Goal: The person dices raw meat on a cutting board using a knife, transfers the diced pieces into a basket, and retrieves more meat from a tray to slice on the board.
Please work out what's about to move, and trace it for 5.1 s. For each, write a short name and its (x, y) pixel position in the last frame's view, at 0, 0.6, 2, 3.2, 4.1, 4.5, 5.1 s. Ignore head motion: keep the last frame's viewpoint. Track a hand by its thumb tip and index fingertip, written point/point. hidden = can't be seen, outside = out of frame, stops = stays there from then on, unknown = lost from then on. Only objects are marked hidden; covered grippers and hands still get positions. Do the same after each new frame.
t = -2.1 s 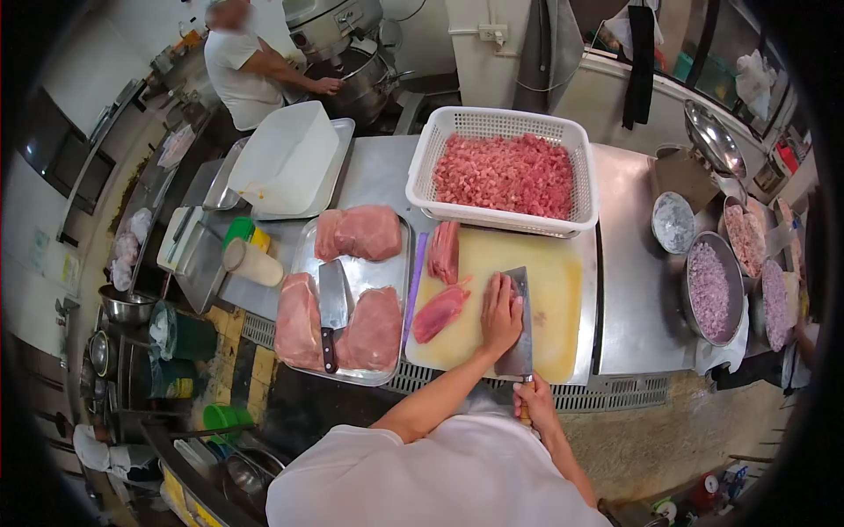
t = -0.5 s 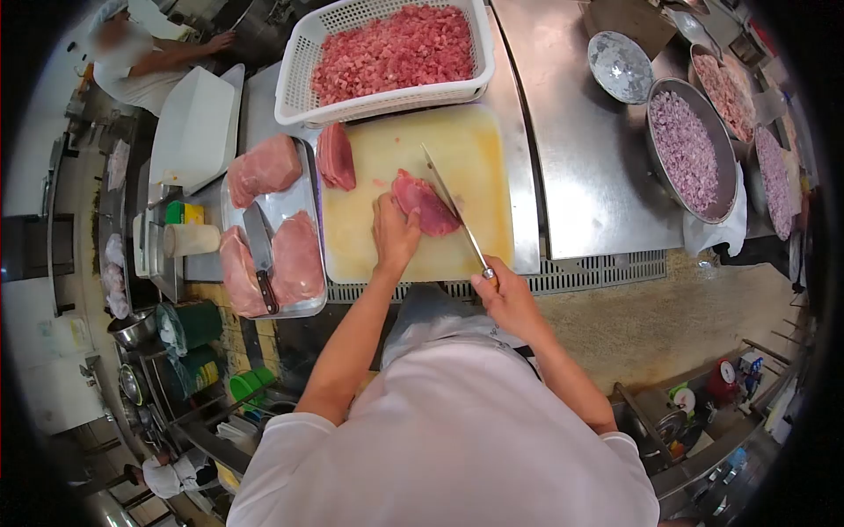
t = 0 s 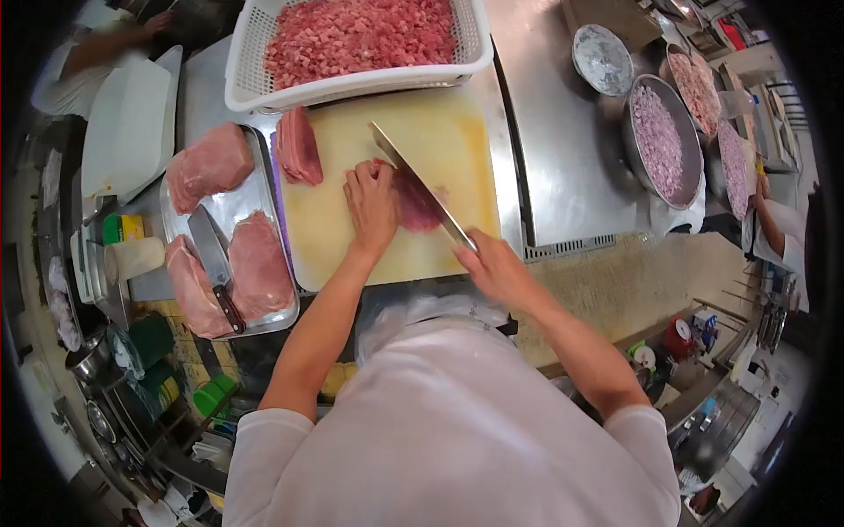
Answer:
cleaver with wooden handle: (423, 192) (392, 169) (384, 193) (394, 187) (445, 234) (418, 215) (476, 208)
slice of raw meat: (410, 202) (409, 201) (402, 198) (411, 197) (400, 195) (393, 180) (418, 195)
left hand: (387, 191)/(384, 167) (385, 191)/(379, 165) (375, 201)/(378, 188) (373, 200)/(372, 195) (311, 162)/(310, 153) (406, 184)/(369, 155) (411, 200)/(405, 163)
right hand: (455, 249)/(462, 241) (424, 229)/(434, 216) (415, 245)/(429, 235) (424, 245)/(432, 239) (486, 308)/(494, 285) (409, 282)/(416, 266) (476, 272)/(475, 272)

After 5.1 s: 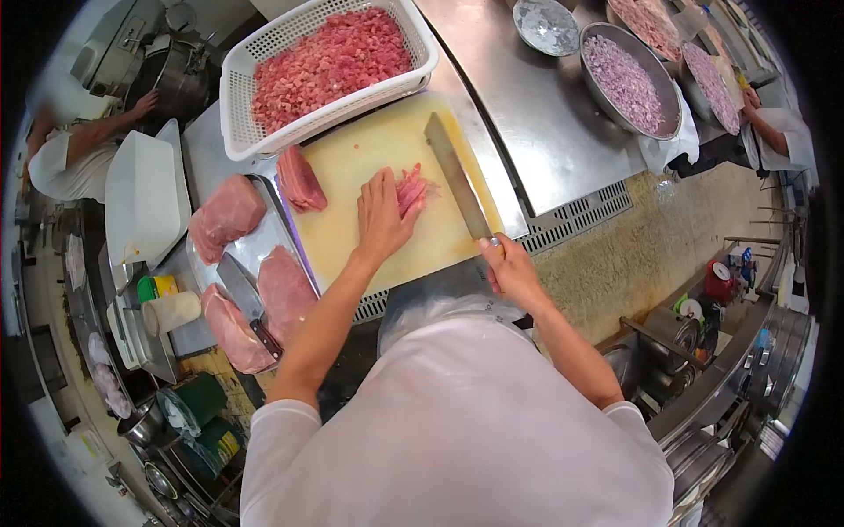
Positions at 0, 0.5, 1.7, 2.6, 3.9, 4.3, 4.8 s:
cleaver with wooden handle: (463, 191) (446, 188) (404, 181) (379, 176) (372, 182) (369, 188) (369, 202)
slice of raw meat: (407, 192) (405, 198) (418, 195) (410, 199) (405, 201) (403, 203) (399, 208)
left hand: (406, 201)/(391, 169) (414, 187)/(414, 172) (398, 191)/(399, 184) (391, 198)/(392, 191) (384, 210)/(383, 202) (382, 214)/(378, 207) (375, 223)/(371, 215)
right hand: (478, 248)/(480, 251) (484, 235)/(490, 228) (438, 231)/(447, 228) (411, 221)/(423, 215) (404, 229)/(419, 229) (398, 236)/(415, 238) (403, 253)/(415, 249)

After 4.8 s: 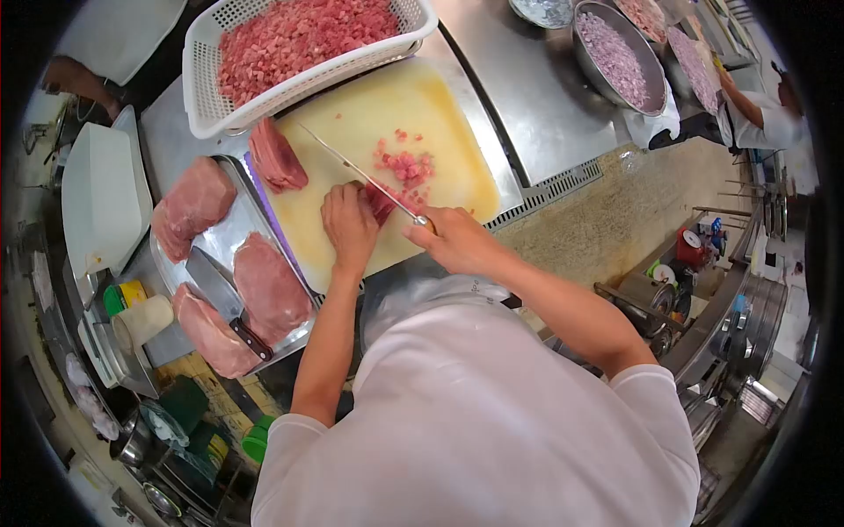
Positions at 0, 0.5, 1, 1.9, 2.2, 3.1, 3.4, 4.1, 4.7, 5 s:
cleaver with wooden handle: (365, 175) (359, 188) (335, 177) (329, 184) (329, 187) (339, 205) (392, 222) (464, 189) (413, 199) (392, 144)
slice of raw meat: (398, 180) (396, 180) (391, 183) (386, 189) (383, 191) (391, 192) (403, 172) (400, 182) (384, 164) (275, 47)
left hand: (365, 199)/(361, 190) (361, 205)/(359, 193) (358, 211)/(355, 199) (351, 226)/(352, 216) (347, 228)/(349, 219) (299, 223)/(289, 219) (398, 176)/(386, 139) (436, 223)/(415, 167) (405, 164)/(378, 141) (309, 27)/(279, 20)
right hand: (409, 230)/(417, 225) (395, 236)/(407, 232) (371, 228)/(388, 227) (366, 237)/(383, 238) (365, 240)/(384, 245) (396, 282)/(405, 267) (444, 276)/(440, 255) (488, 254)/(488, 241) (436, 245)/(429, 252) (447, 229)/(428, 222)

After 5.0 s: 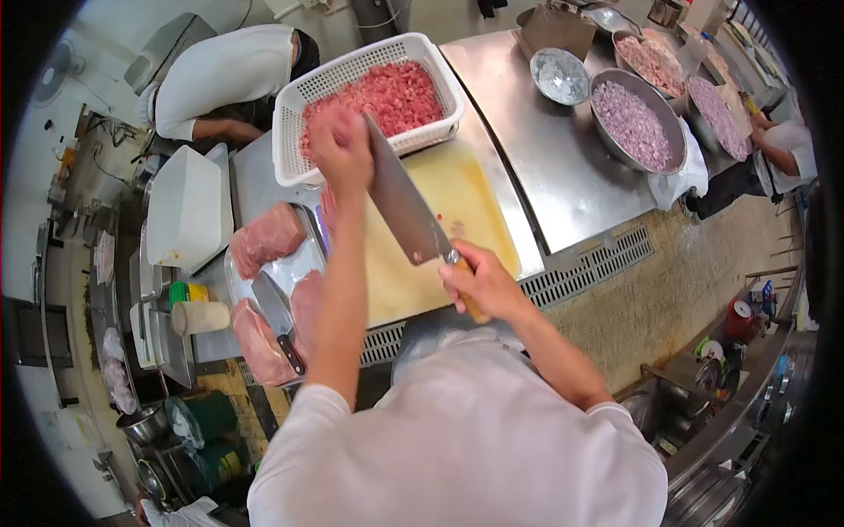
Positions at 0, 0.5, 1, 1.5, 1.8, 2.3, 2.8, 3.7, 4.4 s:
cleaver with wooden handle: (406, 204) (497, 226) (443, 235) (454, 204) (470, 231) (468, 225) (422, 238) (401, 236) (379, 226)
stack of raw meat slices: (327, 207) (327, 207) (327, 207) (327, 207) (338, 208) (385, 226) (398, 244) stops
left hand: (359, 118)/(340, 110) (413, 199)/(387, 176) (445, 221)/(411, 206) (323, 135)/(311, 127) (345, 214)/(324, 219) (370, 238)/(367, 209) (391, 248)/(380, 236) (393, 246)/(390, 234) (393, 246)/(387, 230)
right hand: (440, 267)/(431, 264) (514, 281)/(511, 275) (469, 288)/(472, 288) (483, 266)/(480, 254) (500, 289)/(498, 271) (497, 267)/(505, 279) (455, 279)/(463, 272) (436, 282)/(447, 277) (406, 262)/(419, 255)

